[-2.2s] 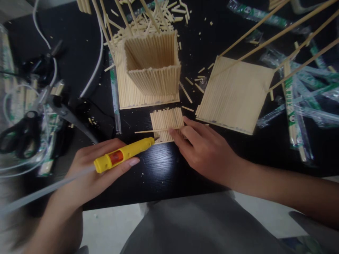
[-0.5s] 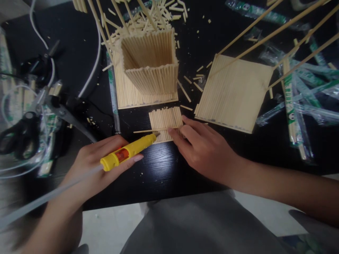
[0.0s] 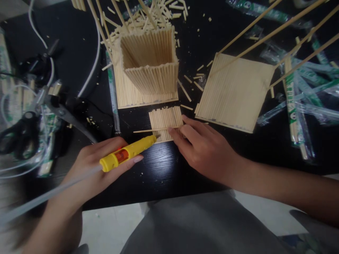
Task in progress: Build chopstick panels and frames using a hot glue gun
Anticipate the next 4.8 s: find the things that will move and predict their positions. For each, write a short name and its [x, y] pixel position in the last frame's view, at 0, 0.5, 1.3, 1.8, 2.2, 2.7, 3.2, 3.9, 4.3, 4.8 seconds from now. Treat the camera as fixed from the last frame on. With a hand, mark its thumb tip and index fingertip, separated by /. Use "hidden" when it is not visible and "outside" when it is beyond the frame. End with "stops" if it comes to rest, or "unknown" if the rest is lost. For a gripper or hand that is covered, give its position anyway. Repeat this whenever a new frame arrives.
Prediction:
left hand: [138, 159]/[124, 160] [139, 158]/[132, 154] [135, 159]/[130, 157] [136, 159]/[130, 158] [138, 156]/[130, 155] [138, 156]/[127, 157] [136, 155]/[131, 154] [139, 158]/[132, 156] [141, 155]/[131, 155] [141, 155]/[131, 153]

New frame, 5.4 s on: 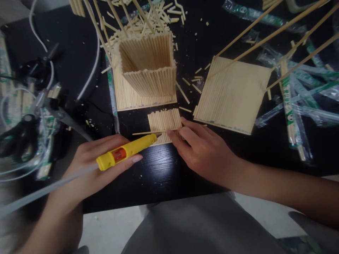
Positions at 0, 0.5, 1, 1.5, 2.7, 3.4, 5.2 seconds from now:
yellow hot glue gun: [125, 152] [129, 153] [130, 153] [130, 150] [133, 155] [133, 151] [79, 121]
left hand: [136, 156]/[132, 153] [140, 158]/[133, 156] [140, 159]/[133, 157] [140, 156]/[129, 157] [143, 160]/[135, 159] [144, 156]/[132, 158] [101, 134]/[92, 129]

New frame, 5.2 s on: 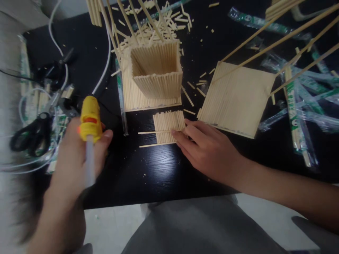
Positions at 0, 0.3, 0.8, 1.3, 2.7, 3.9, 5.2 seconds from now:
yellow hot glue gun: [91, 120] [117, 120] [117, 119] [113, 122] stops
left hand: [109, 132]/[100, 128] [125, 132]/[113, 128] [121, 134]/[111, 121] [161, 140]/[157, 123] [157, 152]/[152, 138] [155, 139]/[159, 129] [156, 141]/[165, 132]

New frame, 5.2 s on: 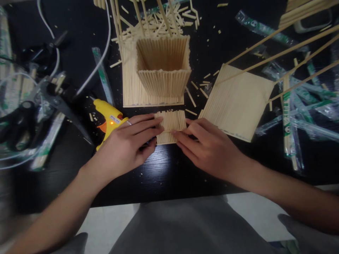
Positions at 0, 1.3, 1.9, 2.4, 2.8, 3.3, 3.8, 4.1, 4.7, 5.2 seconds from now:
left hand: [155, 139]/[165, 131] [157, 139]/[170, 120] stops

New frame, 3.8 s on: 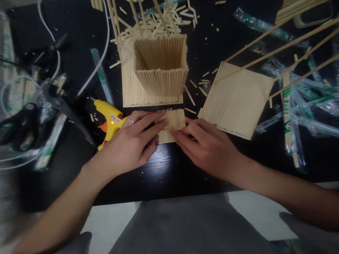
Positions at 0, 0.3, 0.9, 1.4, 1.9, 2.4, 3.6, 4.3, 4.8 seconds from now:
left hand: [156, 139]/[172, 123] [156, 138]/[171, 122] [156, 139]/[170, 122] [156, 138]/[170, 122] [155, 141]/[171, 123] [159, 140]/[169, 122] [167, 140]/[171, 123] [167, 140]/[171, 124] [162, 143]/[171, 124]

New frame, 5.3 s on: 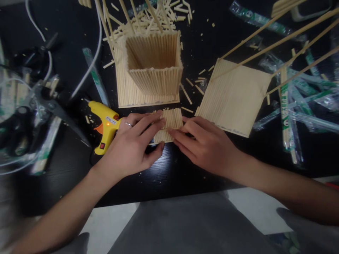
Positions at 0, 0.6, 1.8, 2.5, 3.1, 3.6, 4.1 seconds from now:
yellow hot glue gun: [107, 120] [107, 120] [107, 120] [107, 120] [108, 120] [77, 120] [39, 134]
clear and green chopstick wrapper: [95, 76] [95, 76] [95, 76] [95, 76] [95, 76] [90, 73] [63, 57]
left hand: [160, 143]/[168, 123] [161, 143]/[169, 124] [161, 143]/[169, 125] [157, 142]/[165, 120] [114, 136]/[99, 126] [85, 144]/[72, 122] [80, 129]/[66, 127]
right hand: [177, 139]/[170, 131] [178, 139]/[175, 136] [179, 140]/[174, 135] [179, 138]/[176, 137] stops

